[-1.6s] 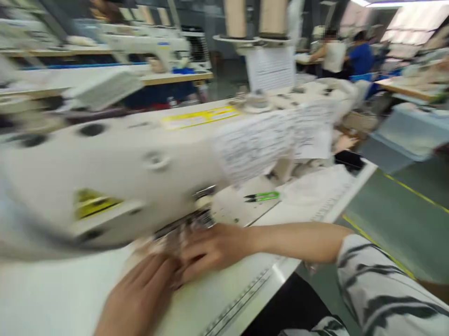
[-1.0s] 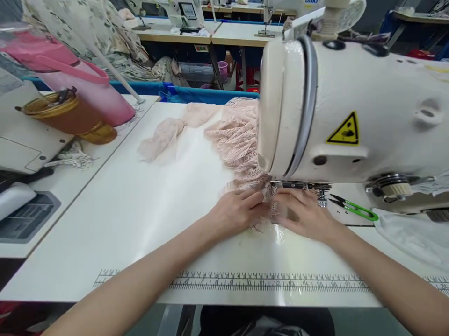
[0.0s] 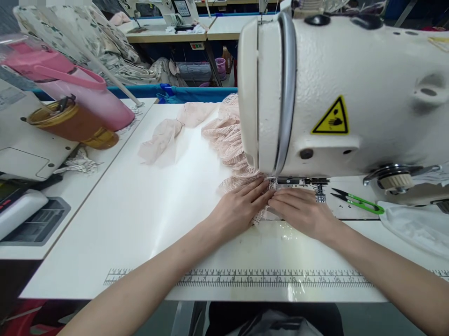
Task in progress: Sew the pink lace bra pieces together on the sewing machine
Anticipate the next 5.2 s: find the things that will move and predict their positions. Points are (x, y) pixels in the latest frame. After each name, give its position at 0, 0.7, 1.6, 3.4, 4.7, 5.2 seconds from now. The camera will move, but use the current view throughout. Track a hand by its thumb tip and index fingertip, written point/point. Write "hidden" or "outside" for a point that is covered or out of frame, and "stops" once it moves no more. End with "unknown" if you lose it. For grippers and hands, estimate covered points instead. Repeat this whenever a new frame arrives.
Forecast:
left hand: (255, 205)/(272, 191) (250, 206)/(272, 193) (246, 207)/(271, 189) (263, 208)/(276, 194) (255, 202)/(268, 193) (260, 214)/(267, 210)

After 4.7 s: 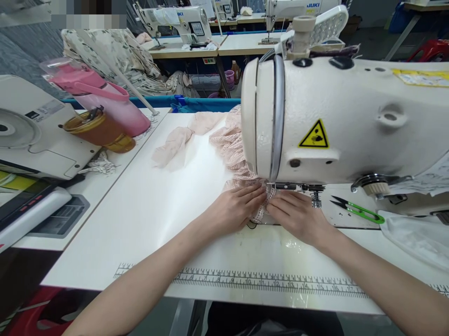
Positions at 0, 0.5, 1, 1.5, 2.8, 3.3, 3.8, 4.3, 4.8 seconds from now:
left hand: (256, 206)/(269, 198) (260, 218)/(268, 214) (261, 221)/(273, 199) (257, 217)/(272, 200) (266, 216)/(276, 195) (260, 210)/(272, 200) (257, 204)/(266, 195) (257, 202)/(266, 192) (264, 204)/(270, 194)
right hand: (278, 207)/(271, 212) (270, 220)/(268, 219) (273, 220)/(268, 226) (271, 219)/(266, 224) (287, 201)/(282, 210) (279, 211)/(269, 215) (276, 209)/(267, 212) (279, 205)/(268, 206) (283, 198)/(278, 198)

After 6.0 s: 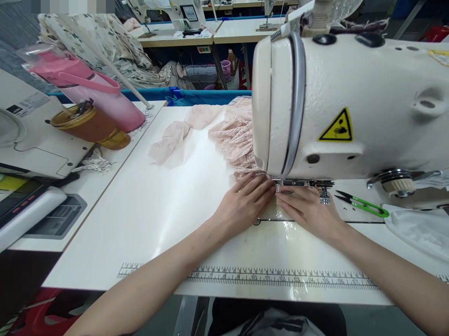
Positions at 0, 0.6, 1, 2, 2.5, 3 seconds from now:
chain of pink lace bra pieces: (236, 138) (235, 139) (235, 140) (238, 143) (224, 156) (225, 171)
left hand: (269, 201)/(275, 189) (270, 200)/(274, 187) (270, 200)/(274, 185) (270, 201)/(273, 183) (275, 215)/(280, 207) (283, 238)/(288, 220)
right hand: (282, 202)/(279, 197) (282, 201)/(279, 194) (281, 200)/(278, 190) (289, 191)/(290, 187) (287, 193)/(292, 192) (290, 197)/(291, 187)

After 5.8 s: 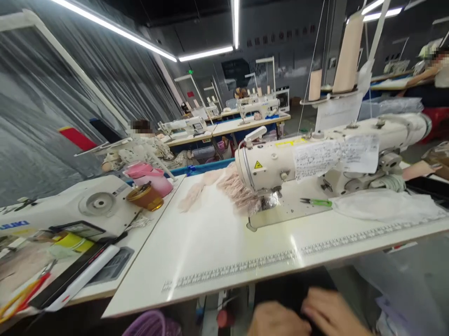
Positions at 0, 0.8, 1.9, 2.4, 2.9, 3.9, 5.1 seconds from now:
chain of pink lace bra pieces: (232, 187) (231, 185) (228, 182) (229, 185) (225, 193) (209, 202) (206, 203)
green thread snips: (317, 203) (317, 203) (317, 203) (317, 203) (306, 200) (265, 212) (297, 230)
left hand: outside/(304, 332) (261, 197)/(258, 198) (250, 203)/(256, 196) (246, 209)/(242, 207) (243, 201)/(245, 192) (252, 218)/(248, 222) (220, 238)/(218, 235)
right hand: (303, 303)/(302, 310) (298, 226)/(308, 239) (297, 227)/(307, 239) (303, 218)/(306, 224) (308, 211)/(302, 202) (270, 216)/(264, 208) (288, 240)/(285, 226)

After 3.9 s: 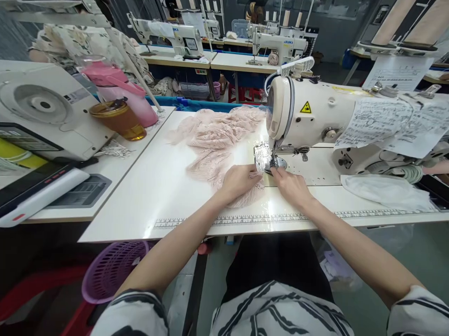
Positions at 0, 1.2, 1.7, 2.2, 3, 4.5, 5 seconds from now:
chain of pink lace bra pieces: (216, 145) (215, 143) (242, 183) (243, 182) (239, 188) (238, 178) (238, 187)
green thread snips: (271, 173) (305, 198) (312, 200) (282, 269) (267, 287) (273, 286) outside
left hand: (260, 175)/(255, 178) (226, 187)/(222, 185) (252, 256)/(257, 256) (267, 279)/(281, 283) (259, 286)/(264, 288) (235, 265)/(240, 261) (240, 251)/(253, 242)
right hand: (281, 178)/(273, 169) (299, 204)/(295, 191) (311, 203)/(303, 187) (289, 276)/(276, 270) (268, 285)/(269, 296) (274, 284)/(251, 302) outside

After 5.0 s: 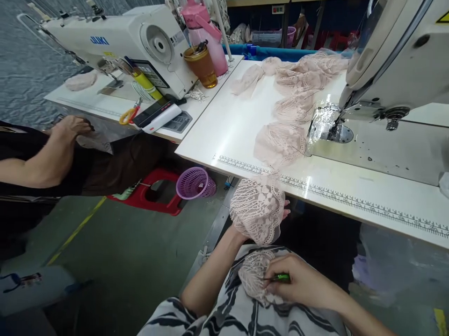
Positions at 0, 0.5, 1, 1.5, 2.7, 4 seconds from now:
chain of pink lace bra pieces: (282, 140) (277, 152) (274, 158) (272, 162) (270, 166) (273, 154)
green thread snips: (279, 277) (303, 234) (273, 218) (271, 217) (266, 222) (258, 274)
left hand: (267, 199)/(280, 198) (257, 209)/(266, 224) (252, 224)/(249, 240) (251, 228)/(249, 241) unknown
right hand: (269, 289)/(263, 295) (297, 228)/(283, 224) (272, 212)/(275, 227) (271, 212)/(279, 227) (266, 215)/(273, 233) (251, 285)/(243, 288)

